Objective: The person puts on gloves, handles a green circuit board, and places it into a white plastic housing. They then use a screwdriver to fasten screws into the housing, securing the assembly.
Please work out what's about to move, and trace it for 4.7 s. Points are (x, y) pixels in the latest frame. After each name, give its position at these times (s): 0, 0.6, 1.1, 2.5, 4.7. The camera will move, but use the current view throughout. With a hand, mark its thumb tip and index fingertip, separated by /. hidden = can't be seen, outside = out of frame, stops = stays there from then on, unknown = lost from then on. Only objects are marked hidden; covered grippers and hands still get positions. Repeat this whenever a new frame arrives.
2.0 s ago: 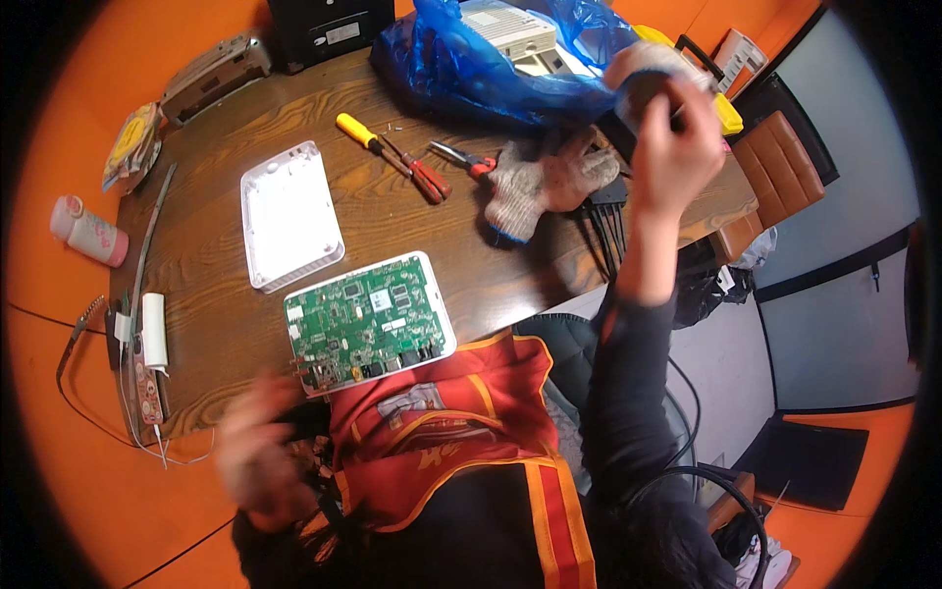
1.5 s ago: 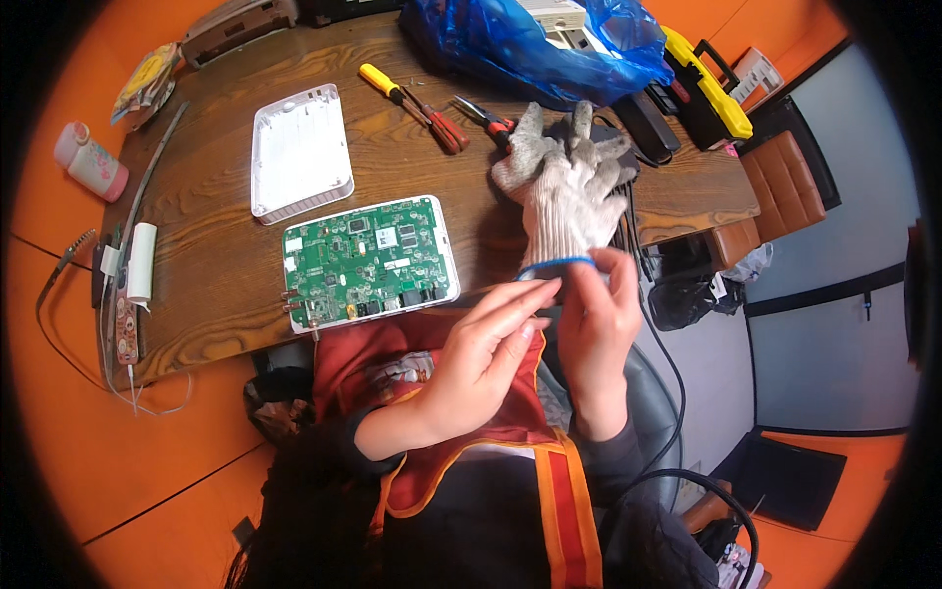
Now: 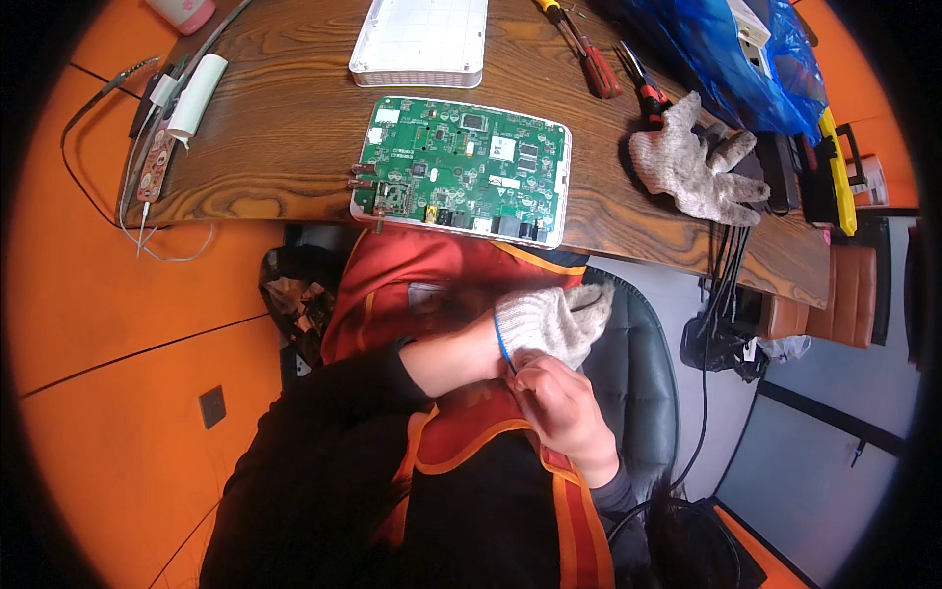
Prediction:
left hand: (582, 335)/(620, 312) (583, 320)/(619, 332) (558, 325)/(586, 324) (564, 377)/(573, 349) (545, 346)/(564, 315)
right hand: (518, 389)/(520, 381) (503, 419)/(483, 400) (703, 262)/(742, 205) (769, 361)/(814, 280) unknown

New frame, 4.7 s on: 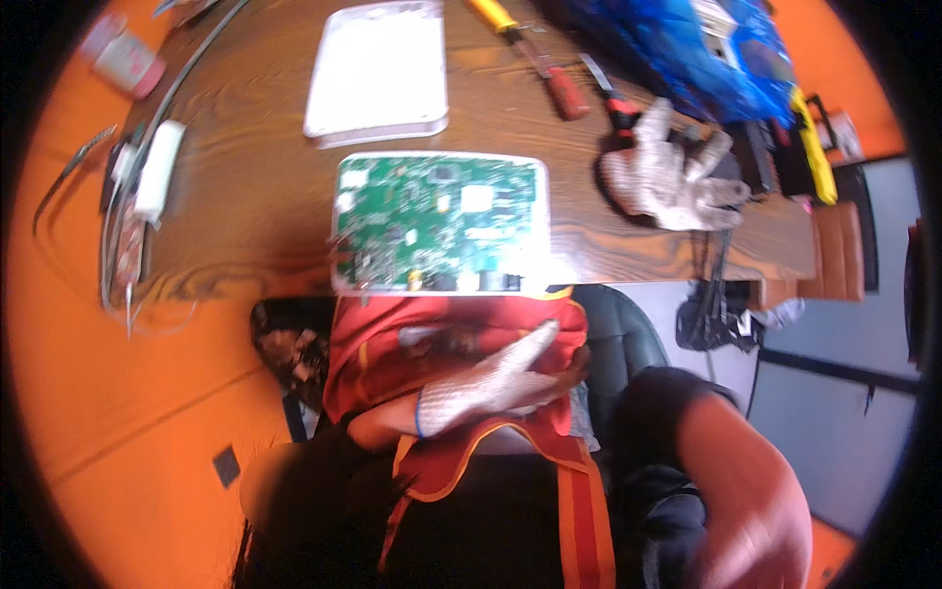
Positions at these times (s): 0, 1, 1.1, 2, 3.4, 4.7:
left hand: (543, 376)/(557, 340) (388, 102)/(528, 38) (383, 107)/(538, 40) (593, 366)/(595, 324) (588, 421)/(606, 407) (520, 317)/(530, 285)

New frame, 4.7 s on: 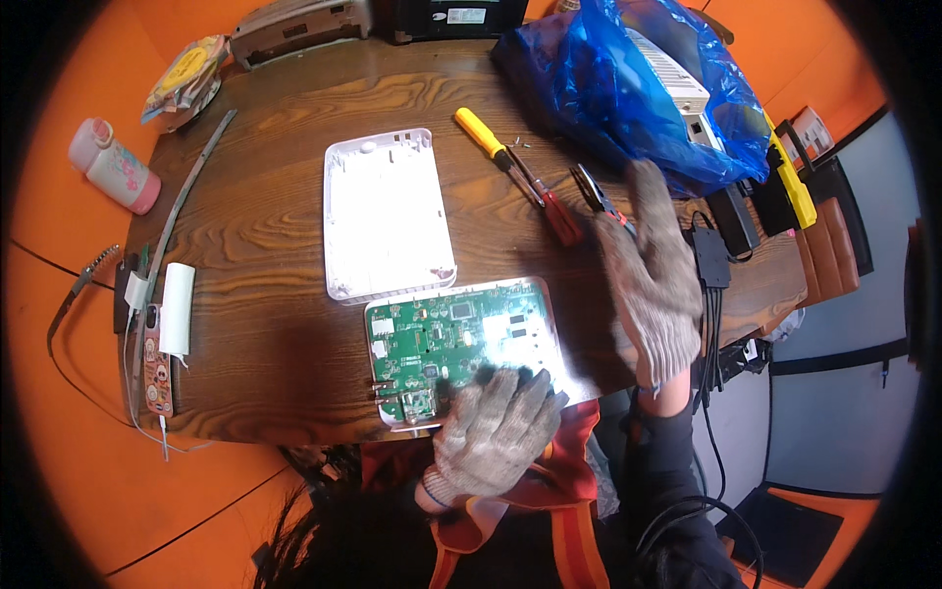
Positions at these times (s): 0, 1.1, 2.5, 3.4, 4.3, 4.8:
green circuit board: (461, 350) (461, 350) (461, 350) (500, 363) (413, 299) (414, 313)
white plastic housing base: (464, 355) (464, 355) (464, 355) (501, 365) (414, 304) (413, 313)
left hand: (540, 426)/(547, 400) (545, 416)/(562, 380) (546, 425)/(560, 393) (441, 446)/(391, 394) (364, 378)/(314, 325) (382, 394)/(333, 345)
right hand: (608, 224)/(643, 178) (579, 117)/(561, 135) (515, 236)/(502, 200) (536, 427)/(514, 382) (514, 234)/(510, 205) (484, 242)/(486, 223)

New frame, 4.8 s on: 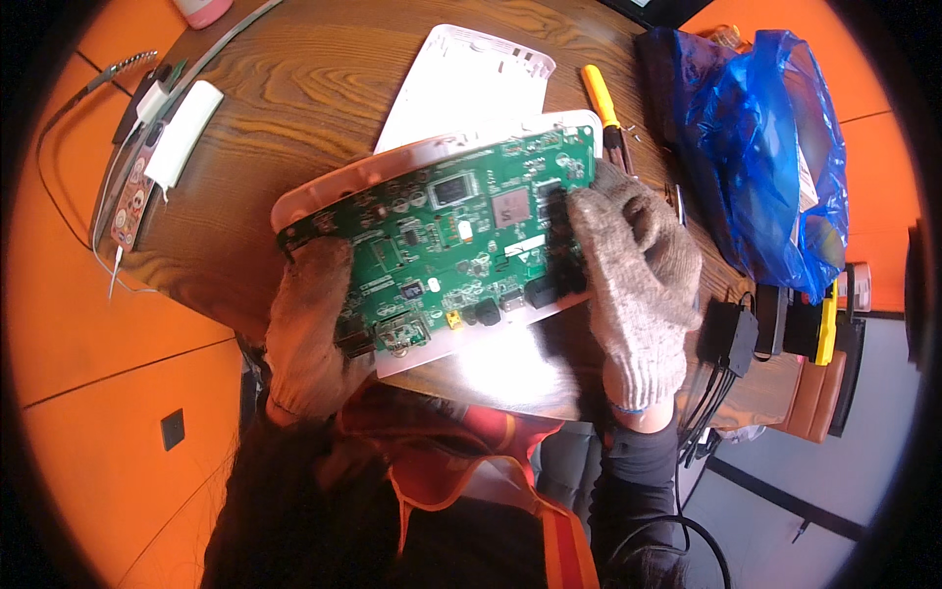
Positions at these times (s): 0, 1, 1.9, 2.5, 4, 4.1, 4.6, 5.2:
green circuit board: (449, 243) (491, 259) (491, 267) (487, 276) (487, 328) (488, 321) (464, 320) (489, 322)
white plastic housing base: (449, 243) (490, 259) (490, 263) (485, 272) (488, 328) (489, 321) (464, 323) (489, 324)
left hand: (372, 317)/(344, 238) (328, 214)/(366, 208) (378, 249)/(388, 219) (372, 248)/(385, 218) (408, 332)/(401, 251) (416, 320)/(414, 242) (327, 354)/(336, 265) (404, 407)/(396, 348)
right hand: (585, 208)/(586, 190) (620, 219)/(612, 189) (612, 195)/(605, 169) (604, 223)/(597, 184) (600, 315)/(632, 242) (551, 321)/(563, 245) (514, 384)/(526, 295) (529, 427)/(583, 297)

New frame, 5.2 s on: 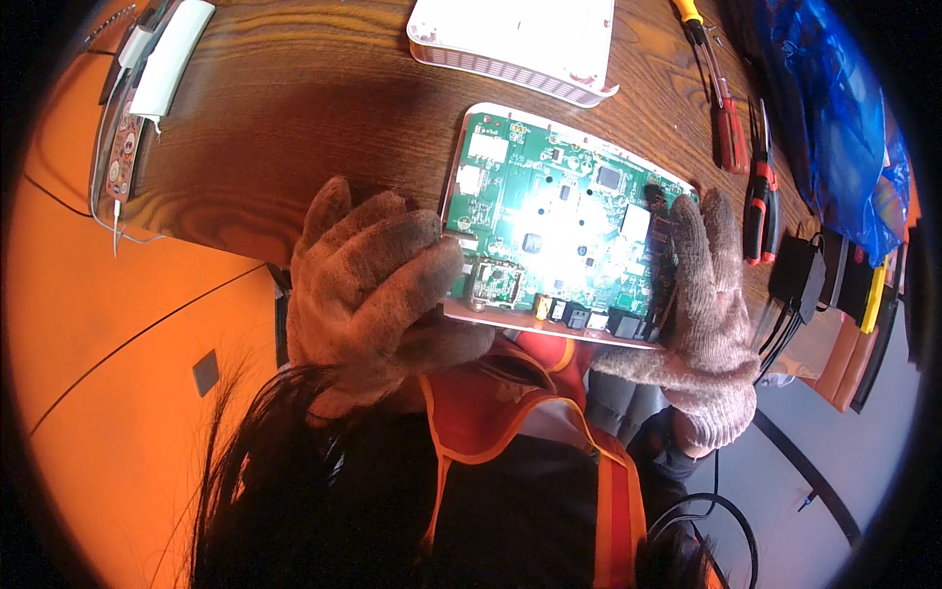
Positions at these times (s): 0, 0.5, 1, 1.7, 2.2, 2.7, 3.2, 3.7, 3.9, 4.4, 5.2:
green circuit board: (567, 228) (565, 228) (563, 226) (568, 227) (566, 200) (573, 158) (583, 168) (618, 191) (632, 188) (648, 191) (636, 195)
white plastic housing base: (567, 231) (566, 231) (564, 231) (568, 230) (568, 197) (566, 164) (570, 167) (593, 185) (606, 185) stops
left hand: (462, 334)/(455, 261) (408, 307)/(391, 258) (412, 214)/(384, 152) (408, 206)/(381, 143) (454, 213)/(428, 141) (549, 268)/(533, 191) (558, 267)/(541, 189) (575, 234)/(546, 159) (579, 231)/(553, 149) (560, 225)/(557, 161) (591, 240)/(582, 150)
right hand: (603, 357)/(676, 207) (656, 353)/(715, 246) (660, 287)/(676, 254) (680, 286)/(668, 272) (672, 285)/(675, 274) (756, 308)/(760, 280) (697, 247)/(737, 197) (728, 244)/(719, 202) (714, 256)/(722, 205) (719, 250)/(740, 209) (723, 236)/(733, 193)

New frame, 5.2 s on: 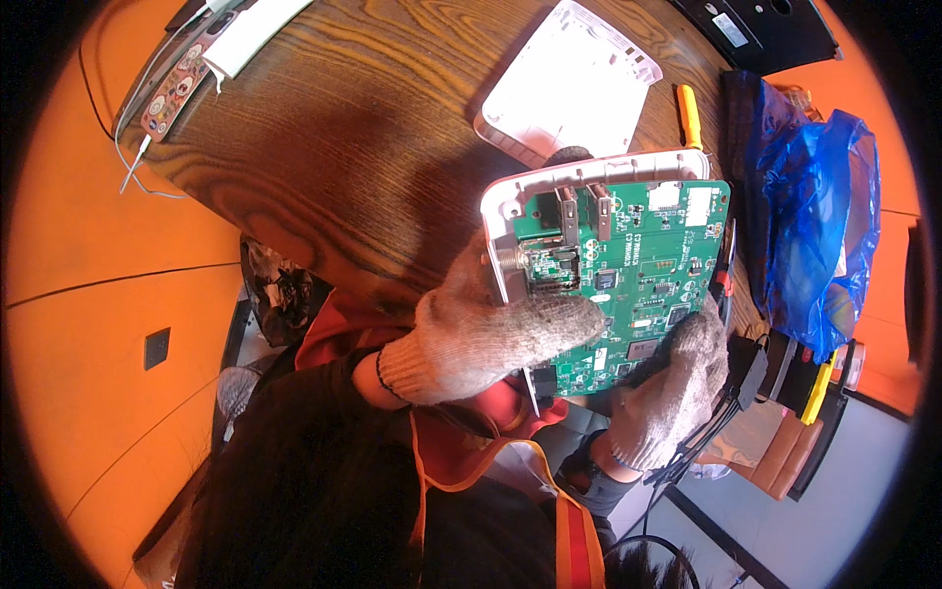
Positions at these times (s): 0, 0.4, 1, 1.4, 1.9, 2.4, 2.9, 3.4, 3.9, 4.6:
green circuit board: (615, 283) (608, 287) (602, 288) (602, 291) (604, 292) (584, 278) (603, 286) (605, 287) (573, 271) (587, 287)
white plastic housing base: (598, 274) (600, 282) (597, 287) (596, 290) (598, 289) (574, 274) (596, 284) (599, 286) (565, 269) (580, 286)
left hand: (579, 309)/(584, 240) (580, 314)/(588, 246) (573, 332)/(584, 272) (567, 316)/(579, 265) (569, 310)/(580, 257) (530, 307)/(552, 271) (583, 303)/(588, 233) (579, 316)/(582, 250) (522, 311)/(521, 254) (537, 310)/(529, 238)
right hand: (679, 324)/(693, 292) (661, 333)/(679, 300) (665, 330)/(673, 305) (657, 339)/(674, 308) (687, 336)/(681, 307) (654, 342)/(673, 310) (650, 350)/(664, 316) (658, 346)/(667, 304) (659, 328)/(661, 328) (631, 306)/(707, 203)

